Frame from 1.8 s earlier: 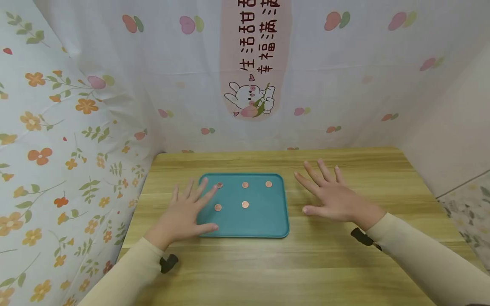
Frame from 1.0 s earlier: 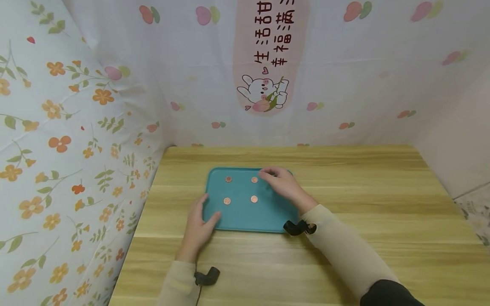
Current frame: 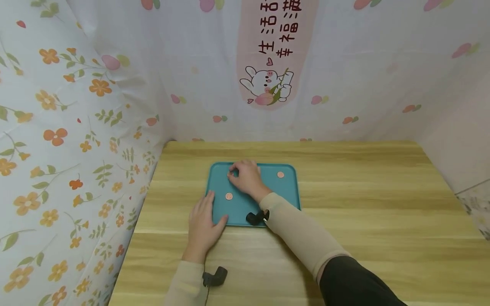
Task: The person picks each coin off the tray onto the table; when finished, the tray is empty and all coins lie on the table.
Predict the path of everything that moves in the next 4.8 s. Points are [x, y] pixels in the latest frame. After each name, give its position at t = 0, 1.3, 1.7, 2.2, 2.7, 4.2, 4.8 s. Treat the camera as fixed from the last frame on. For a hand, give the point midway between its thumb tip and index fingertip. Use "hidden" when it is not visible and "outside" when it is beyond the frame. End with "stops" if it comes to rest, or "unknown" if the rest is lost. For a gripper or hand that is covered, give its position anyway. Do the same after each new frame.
left hand: [222, 204] [226, 205] [236, 212] [236, 213] [234, 211] [232, 210] unknown
right hand: [231, 172] [231, 173] [234, 167] [283, 163] [318, 166] [321, 168] [293, 165]

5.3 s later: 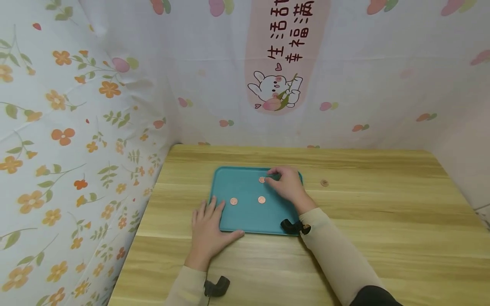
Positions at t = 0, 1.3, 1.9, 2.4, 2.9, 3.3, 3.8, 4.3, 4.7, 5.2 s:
right hand: [269, 177] [263, 179] [265, 180] [265, 180] [263, 179] [262, 179] [262, 180] [260, 181] [260, 183] [292, 180]

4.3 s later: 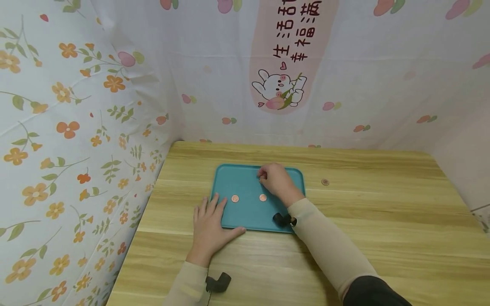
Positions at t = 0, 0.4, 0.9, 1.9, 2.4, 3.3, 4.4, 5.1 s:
right hand: [262, 179] [262, 181] [293, 179] [346, 185] [347, 183] [349, 181] [293, 178] [289, 182]

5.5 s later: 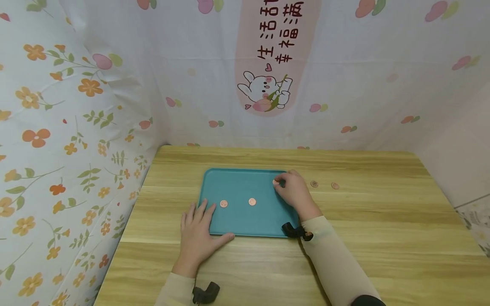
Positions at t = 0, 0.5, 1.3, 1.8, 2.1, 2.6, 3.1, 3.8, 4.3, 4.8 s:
copper coin: [275, 182] [273, 185] [273, 187] [273, 188] [274, 188] hidden hidden [315, 191] [346, 190] [354, 184]
right hand: [277, 183] [275, 185] [275, 189] [275, 188] [276, 188] [274, 188] [277, 185] [317, 190] [349, 190] [356, 183]

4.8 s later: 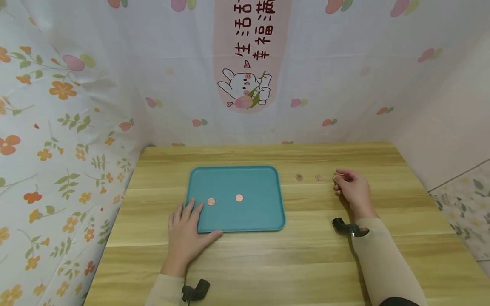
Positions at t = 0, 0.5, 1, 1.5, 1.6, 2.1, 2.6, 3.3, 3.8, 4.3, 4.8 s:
right hand: [338, 175] [341, 175] [341, 174] [343, 174] [342, 173] [315, 161] [256, 172] [219, 191] [211, 197] [211, 201] [213, 202]

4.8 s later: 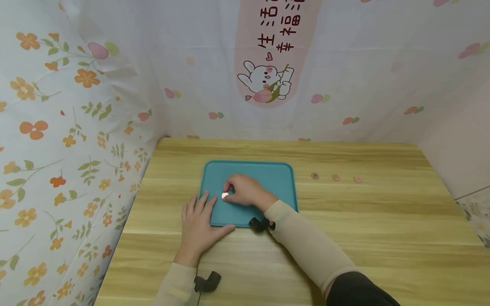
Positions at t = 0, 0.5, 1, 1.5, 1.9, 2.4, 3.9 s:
copper coin: [225, 196] [230, 189] [244, 178] hidden hidden hidden hidden
right hand: [226, 196] [233, 189] [245, 180] [286, 182] [309, 192] [320, 196] [316, 184]

